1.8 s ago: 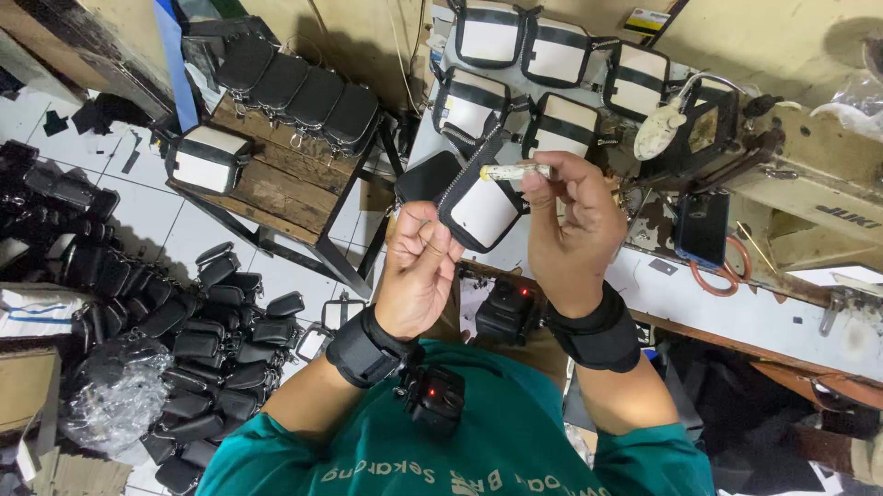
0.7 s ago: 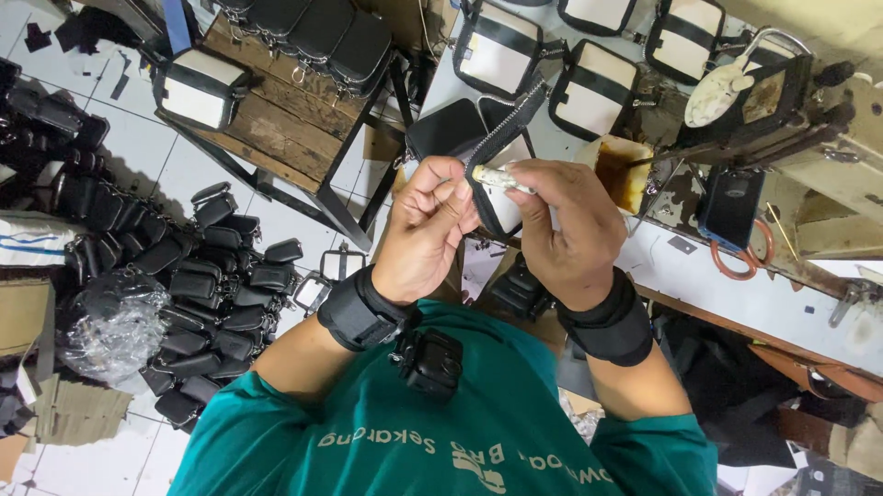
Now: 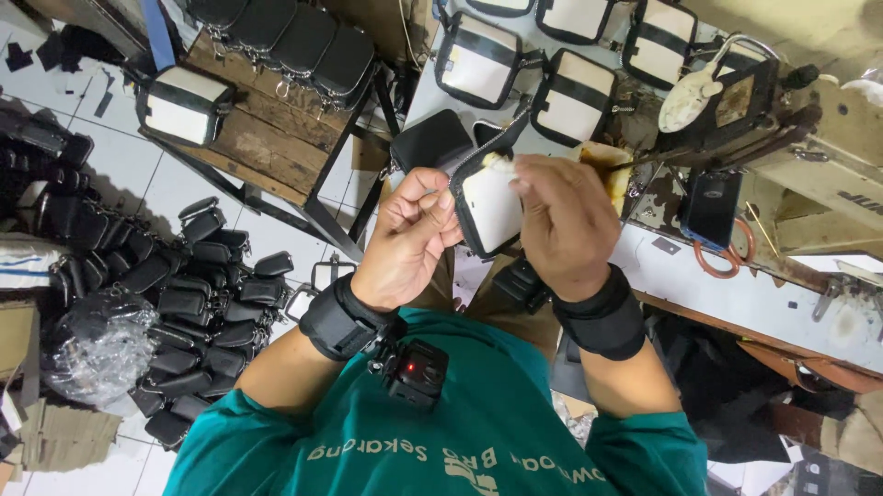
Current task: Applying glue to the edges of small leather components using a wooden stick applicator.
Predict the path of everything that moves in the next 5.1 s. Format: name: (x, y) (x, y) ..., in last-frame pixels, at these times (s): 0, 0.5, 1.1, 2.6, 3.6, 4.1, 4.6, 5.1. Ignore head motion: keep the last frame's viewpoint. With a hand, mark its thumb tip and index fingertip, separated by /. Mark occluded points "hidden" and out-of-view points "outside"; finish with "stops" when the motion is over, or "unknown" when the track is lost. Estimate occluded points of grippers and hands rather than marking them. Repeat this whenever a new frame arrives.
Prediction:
white and black zippered pouch: (490, 203) (477, 188) (480, 150) (468, 172) (486, 174) (493, 182) stops
glue applicator stick: (502, 164) (542, 222) (514, 204) (642, 187) (540, 147) (517, 147) (494, 191) (475, 224)
left hand: (449, 195)/(449, 189) (434, 183)/(433, 178) (438, 181)/(442, 174) (436, 171)/(438, 167) (454, 164)/(458, 169) (463, 168)/(469, 174) stops
right hand: (516, 171)/(514, 167) (563, 226)/(567, 213) (544, 207)/(542, 201) (664, 175)/(660, 166) (560, 140)/(563, 124) (537, 138)/(536, 125) (510, 188)/(510, 178) (495, 224)/(487, 216)

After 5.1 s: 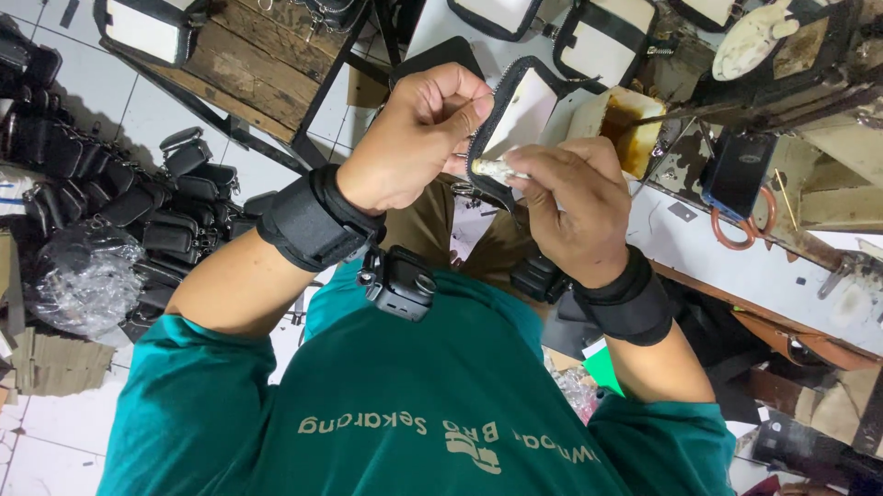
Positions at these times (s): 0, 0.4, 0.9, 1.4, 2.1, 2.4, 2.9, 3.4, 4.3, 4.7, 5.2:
white and black zippered pouch: (517, 120) (510, 123) (512, 121) (502, 118) (508, 143) (505, 148) (474, 116) (480, 113) (536, 94) (522, 103) (497, 101)
glue applicator stick: (498, 169) (501, 176) (487, 171) (513, 189) (547, 140) (544, 127) (624, 156) (578, 140) (544, 143) (571, 151) (666, 137)
left hand: (492, 103)/(490, 117) (485, 97)/(478, 111) (486, 98)/(482, 107) (473, 93)/(463, 107) (482, 111)/(487, 122) (478, 115)/(485, 127) (419, 77)/(432, 80) (416, 77)/(432, 74) (469, 139)/(470, 112) (455, 130)/(462, 110) (432, 135)/(434, 110)
right hand: (521, 170)/(513, 160) (529, 182)/(511, 184) (520, 181)/(500, 187) (528, 203)/(523, 197) (565, 157)/(547, 153) (570, 146)/(547, 140) (648, 150)/(652, 138) (608, 131)/(601, 119) (566, 153)/(572, 148) (598, 154)/(601, 145) (683, 137)/(689, 128)

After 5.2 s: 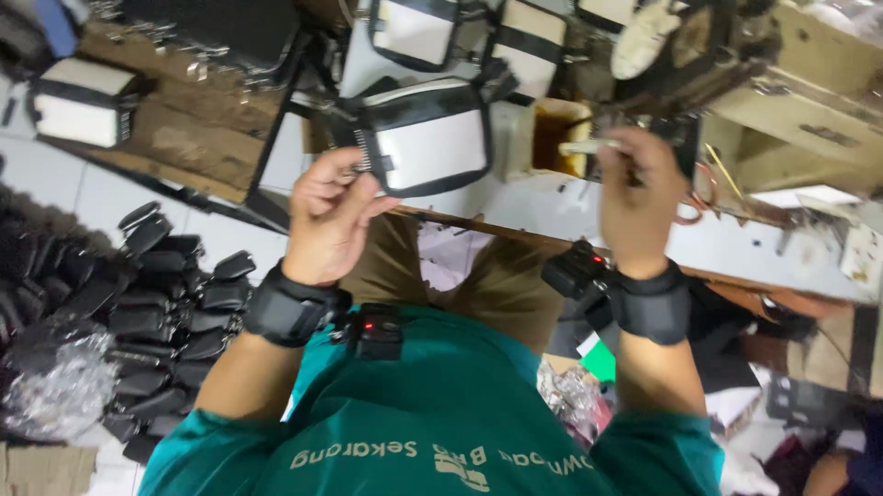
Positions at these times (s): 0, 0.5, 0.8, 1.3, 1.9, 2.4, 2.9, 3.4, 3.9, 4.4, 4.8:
white and black zippered pouch: (425, 139) (425, 149) (423, 144) (449, 148) (450, 140) (489, 159) (487, 166) (480, 171) stops
glue applicator stick: (589, 146) (573, 135) (579, 139) (631, 128) (645, 124) (530, 142) (491, 136) (478, 153) (468, 175) (462, 196) (455, 202)
left hand: (369, 181)/(367, 157) (369, 179)/(367, 159) (365, 173)/(363, 153) (392, 178)/(390, 151) (395, 166)/(392, 143) (433, 180)/(434, 157) (436, 185)/(438, 164) stops
right hand: (605, 144)/(608, 135) (572, 131)/(575, 126) (588, 131)/(590, 125) (663, 109)/(662, 99) (687, 107)/(680, 97) (550, 128)/(553, 107) (505, 128)/(510, 110) (492, 141)/(495, 124) (480, 172)/(477, 162) (477, 191)/(469, 181) (472, 205)/(457, 203)

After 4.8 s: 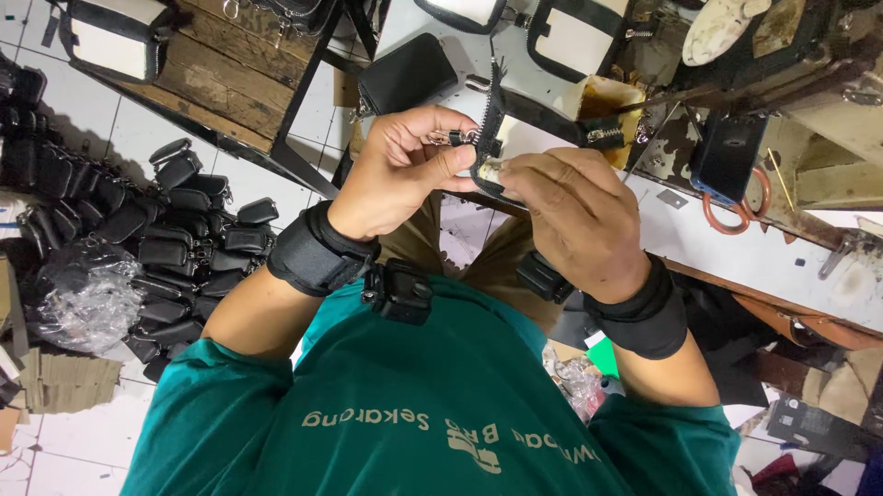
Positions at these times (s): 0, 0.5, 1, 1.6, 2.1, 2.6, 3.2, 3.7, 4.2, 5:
white and black zippered pouch: (527, 145) (527, 142) (523, 141) (520, 149) (519, 144) (494, 118) (523, 50) (487, 49) (441, 101) (472, 131)
glue applicator stick: (497, 171) (488, 177) (490, 177) (520, 137) (499, 169) (607, 170) (561, 119) (539, 152) (619, 121) (622, 143)
left hand: (471, 151)/(477, 129) (470, 149)/(474, 128) (464, 146)/(470, 128) (465, 153)/(472, 133) (462, 147)/(468, 127) (431, 108)/(437, 93) (462, 101)/(474, 88) (443, 84)/(444, 83) (396, 110)/(397, 107) (432, 129)/(432, 127)
right hand: (514, 177)/(499, 172) (510, 182)/(493, 179) (517, 183)/(501, 163) (542, 150)/(529, 146) (520, 177)/(502, 166) (633, 171)/(639, 163) (589, 120)/(583, 110) (560, 145)/(557, 142) (627, 119)/(626, 112) (635, 130)/(625, 122)

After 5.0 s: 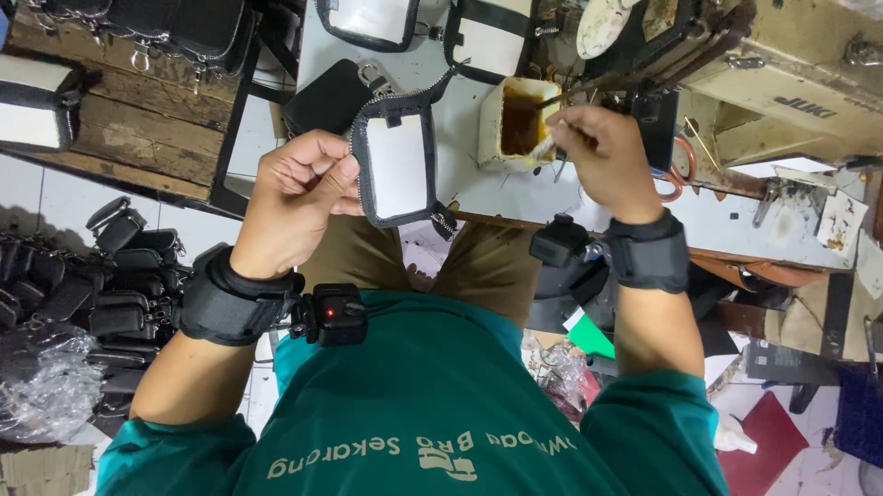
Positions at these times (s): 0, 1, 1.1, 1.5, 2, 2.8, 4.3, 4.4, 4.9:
white and black zippered pouch: (396, 160) (428, 170) (428, 172) (427, 174) (429, 176) (420, 168) (419, 176) stops
glue applicator stick: (546, 143) (439, 129) (435, 128) (429, 136) (426, 152) (413, 202) (405, 232) (402, 233) (408, 229)
left hand: (356, 164)/(357, 162) (394, 171)/(400, 172) (396, 172)/(400, 175) (396, 174)/(400, 176) (398, 177)/(405, 178) (391, 170)/(395, 174) (390, 163)/(386, 177) stops
right hand: (555, 129)/(546, 123) (462, 120)/(459, 106) (456, 119)/(452, 106) (446, 127)/(444, 111) (442, 142)/(442, 131) (426, 198)/(422, 193) (423, 225)/(417, 224) (424, 234)/(416, 233) (438, 234)/(424, 241)

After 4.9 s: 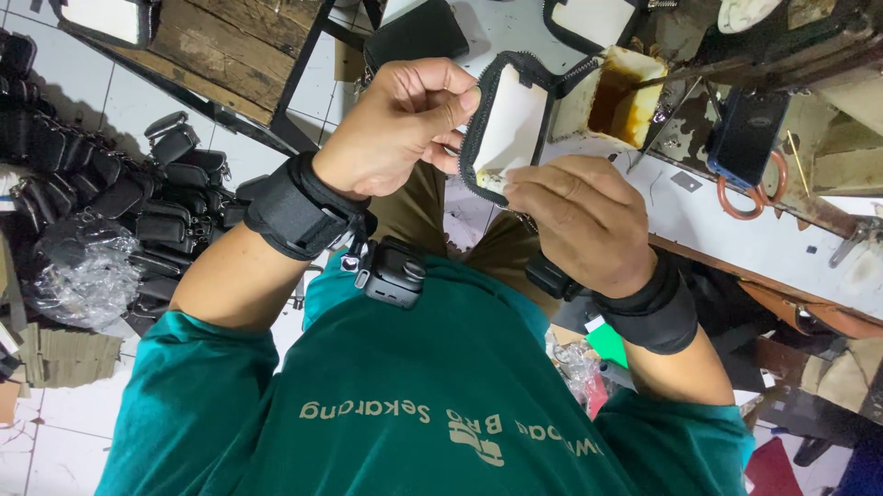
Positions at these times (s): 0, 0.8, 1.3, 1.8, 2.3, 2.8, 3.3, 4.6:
white and black zippered pouch: (508, 127) (506, 115) (508, 118) (504, 116) (504, 113) (507, 113) (502, 111) (491, 107)
glue applicator stick: (495, 178) (527, 186) (490, 175) (510, 187) (508, 185) (495, 178) (532, 170) (662, 111)
left hand: (483, 98)/(479, 114) (468, 90)/(463, 102) (476, 93)/(478, 102) (472, 92)/(470, 104) (471, 92)/(472, 101) (475, 96)/(474, 105) (467, 95)/(467, 101) (452, 100)/(446, 100)
right hand: (527, 189)/(509, 193) (556, 199)/(546, 200) (503, 196)/(500, 192) (529, 209)/(523, 206) (526, 193)/(534, 191) (513, 191)/(518, 184) (565, 191)/(549, 186) (684, 102)/(678, 91)

